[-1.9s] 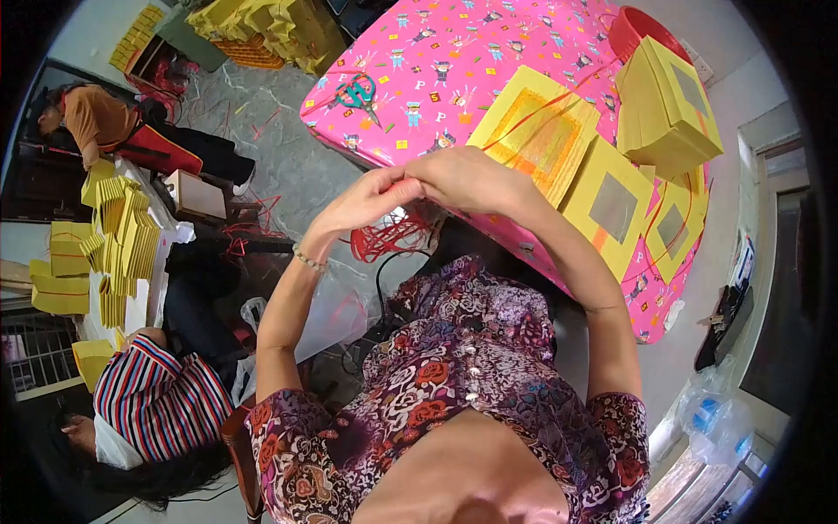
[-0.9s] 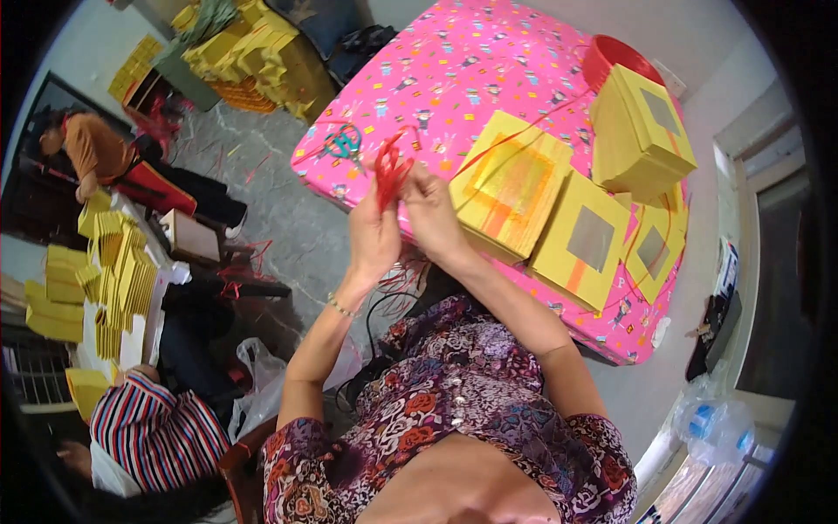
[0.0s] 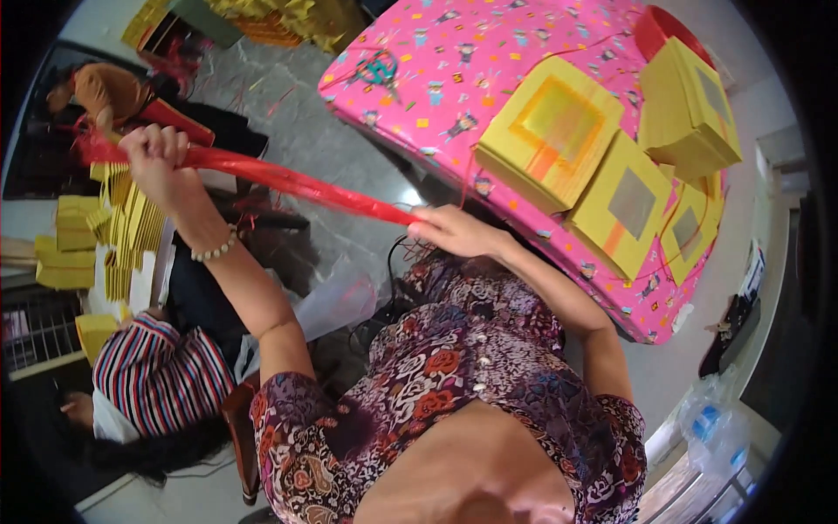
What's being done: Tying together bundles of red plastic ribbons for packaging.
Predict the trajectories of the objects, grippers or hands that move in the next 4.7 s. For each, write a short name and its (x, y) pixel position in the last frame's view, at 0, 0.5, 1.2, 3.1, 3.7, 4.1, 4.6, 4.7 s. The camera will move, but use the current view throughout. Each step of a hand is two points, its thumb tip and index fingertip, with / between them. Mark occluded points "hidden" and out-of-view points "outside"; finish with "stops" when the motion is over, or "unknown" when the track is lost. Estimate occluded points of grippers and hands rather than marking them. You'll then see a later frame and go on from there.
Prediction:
bundle of red plastic ribbons: (281, 179) (316, 169) (328, 191) (390, 183) (427, 182) (431, 142) (435, 131) (430, 132)
left hand: (134, 127)/(146, 142) (390, 185)/(391, 171) (280, 147)/(279, 146) (359, 162)/(353, 193) (435, 178)/(437, 162) (424, 167)/(428, 162) (450, 158)/(447, 132) (445, 155)/(441, 132)
right hand: (412, 232)/(418, 231) (377, 210)/(389, 208) (394, 188)/(399, 181) (423, 191)/(435, 180) (448, 179)/(449, 168) (487, 146)/(498, 137) (446, 122)/(433, 117) (440, 125)/(427, 118)

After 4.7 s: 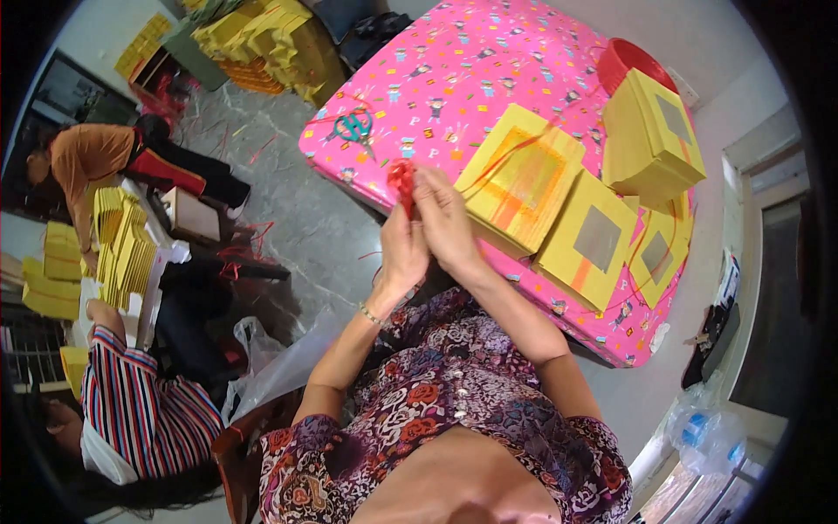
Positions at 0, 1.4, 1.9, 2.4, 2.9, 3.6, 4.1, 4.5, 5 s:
bundle of red plastic ribbons: (405, 187) (372, 252) (350, 235) (325, 240) (326, 222) (319, 214) (381, 266) (376, 236) (333, 219)
left hand: (418, 209)/(415, 187) (369, 227)/(359, 247) (340, 214)/(325, 234) (308, 214)/(297, 228) (315, 197)/(302, 214) (251, 183)/(241, 198) (381, 215)/(368, 236) (368, 210)/(357, 239) (270, 182)/(271, 194)
right hand: (413, 181)/(401, 174) (371, 261)/(382, 257) (361, 242)/(365, 236) (369, 260)/(366, 236) (360, 244)/(363, 204) (403, 257)/(416, 254) (386, 244)/(400, 236) (387, 244)/(404, 240) (408, 234)/(421, 227)

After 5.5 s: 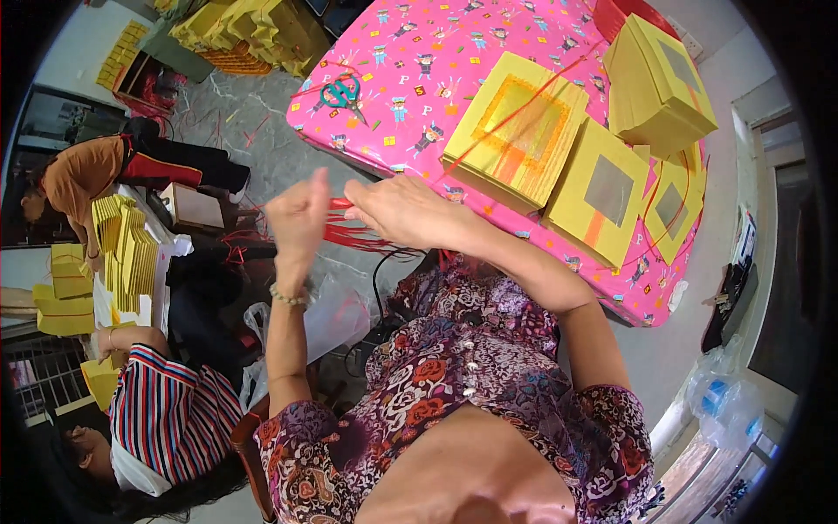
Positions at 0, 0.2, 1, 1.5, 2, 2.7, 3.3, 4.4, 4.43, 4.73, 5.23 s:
bundle of red plastic ribbons: (340, 216) (314, 185) (393, 229) (366, 198) (401, 187) (401, 145) (321, 205) (303, 245) (311, 246) (351, 221) (374, 220)
left hand: (316, 173)/(311, 205) (231, 172)/(240, 203) (380, 183)/(379, 182) (332, 177)/(326, 185) (395, 203)/(398, 202) (405, 167)/(407, 144) (234, 152)/(263, 176) (242, 190)/(239, 174) (275, 181)/(270, 167) (324, 197)/(329, 144) (391, 216)/(390, 185)
right hand: (354, 213)/(371, 198) (391, 195)/(407, 181) (397, 198)/(399, 189) (425, 194)/(434, 186) (436, 188)/(439, 170) (407, 158)/(396, 145) (365, 229)/(361, 209) (398, 238)/(397, 228) (397, 234)/(397, 224) (398, 226)/(405, 220) (391, 220)/(395, 220)

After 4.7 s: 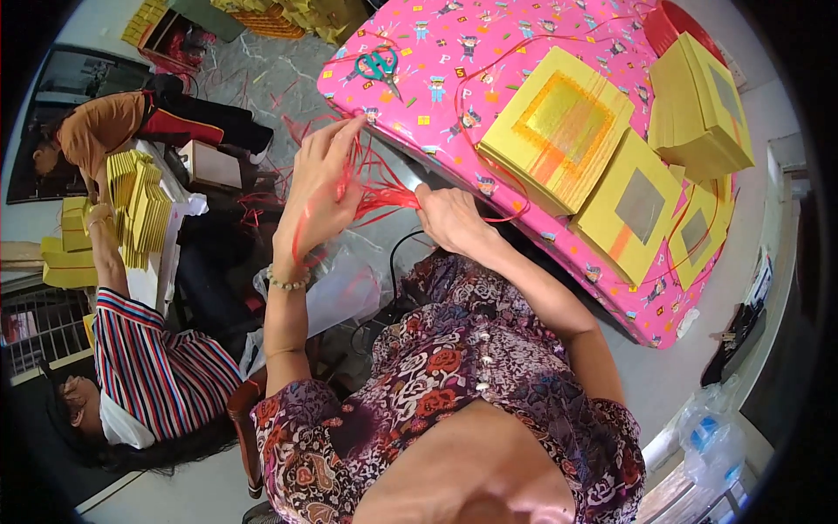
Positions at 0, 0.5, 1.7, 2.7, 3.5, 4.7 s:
bundle of red plastic ribbons: (377, 198) (401, 200) (399, 175) (380, 217) (397, 199) (396, 220)
left hand: (352, 171)/(364, 117) (420, 199)/(423, 166) (393, 165)/(393, 166) (357, 147)/(364, 153) (371, 139)/(376, 146) (429, 186)/(426, 153)
right hand: (423, 208)/(431, 203) (418, 202)/(422, 202) (391, 197)/(405, 196) (381, 170)/(382, 161) (395, 150)/(396, 144) (423, 173)/(425, 158)

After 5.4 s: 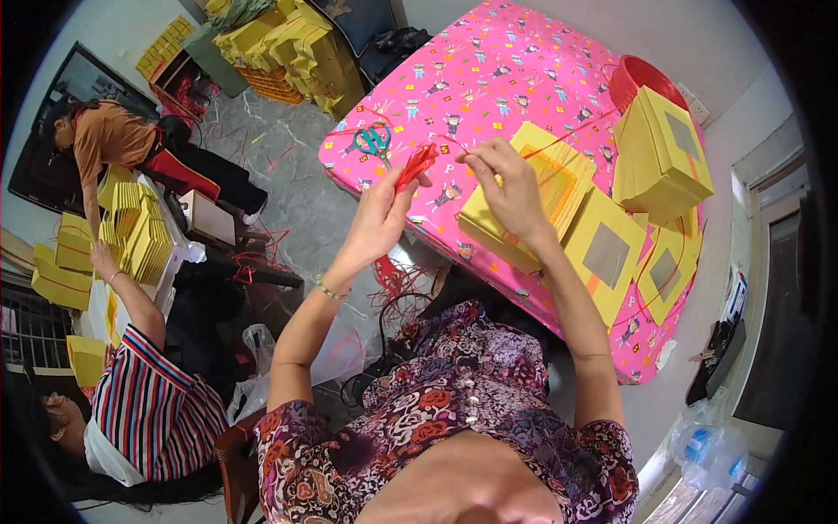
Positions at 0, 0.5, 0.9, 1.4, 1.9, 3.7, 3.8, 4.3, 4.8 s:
bundle of red plastic ribbons: (414, 168) (421, 166) (322, 237) (276, 247) (320, 212) (356, 232) (340, 216) (398, 265) (362, 223)
left hand: (413, 185)/(422, 178) (423, 176)/(424, 153) (243, 177)/(279, 194) (152, 204)/(182, 214) (378, 242)/(377, 238) (306, 184)/(309, 192) (238, 172)/(246, 181) (393, 218)/(394, 235) (276, 195)/(282, 214)
right hand: (471, 160)/(465, 158) (430, 176)/(421, 159) (357, 308)/(358, 290) (382, 280)/(390, 271) (377, 275)/(377, 265) (398, 251)/(412, 240) (420, 251)/(436, 242) (407, 248)/(412, 240) (440, 248)/(455, 241)

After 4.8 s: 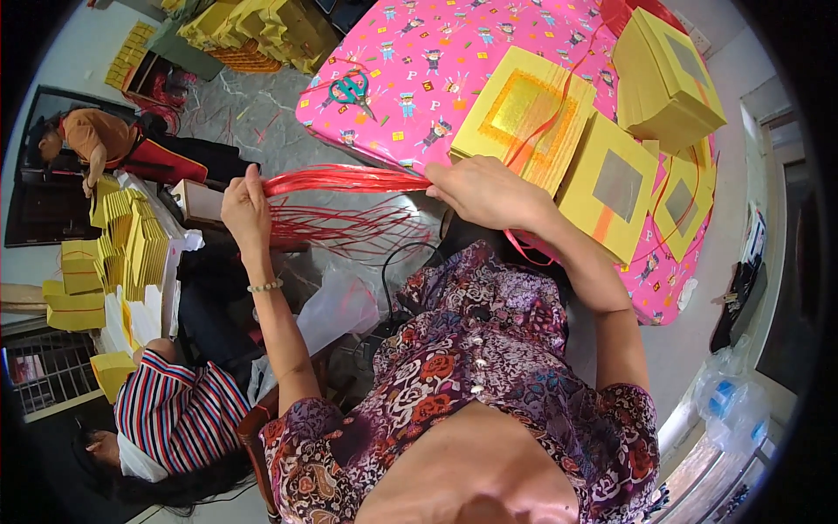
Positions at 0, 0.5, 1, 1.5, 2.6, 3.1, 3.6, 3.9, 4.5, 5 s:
bundle of red plastic ribbons: (340, 179) (393, 224) (387, 199) (419, 192) (311, 197) (304, 227) (366, 204) (321, 209) (306, 179) (377, 245)
left hand: (247, 169)/(259, 186) (374, 161)/(388, 162) (341, 184)/(342, 206) (415, 199)/(417, 190) (227, 170)/(257, 187) (214, 158)/(204, 156) (361, 195)/(359, 196) (251, 180)/(257, 197) (220, 189)/(218, 195) (361, 193)/(368, 205)
right hand: (429, 193)/(445, 183) (405, 198)/(402, 185) (446, 197)/(452, 187) (435, 190)/(440, 172) (360, 235)/(360, 207) (404, 223)/(408, 217) (372, 220)/(383, 218) (392, 216)/(398, 206) (413, 201)/(414, 195) (386, 220)/(383, 209)

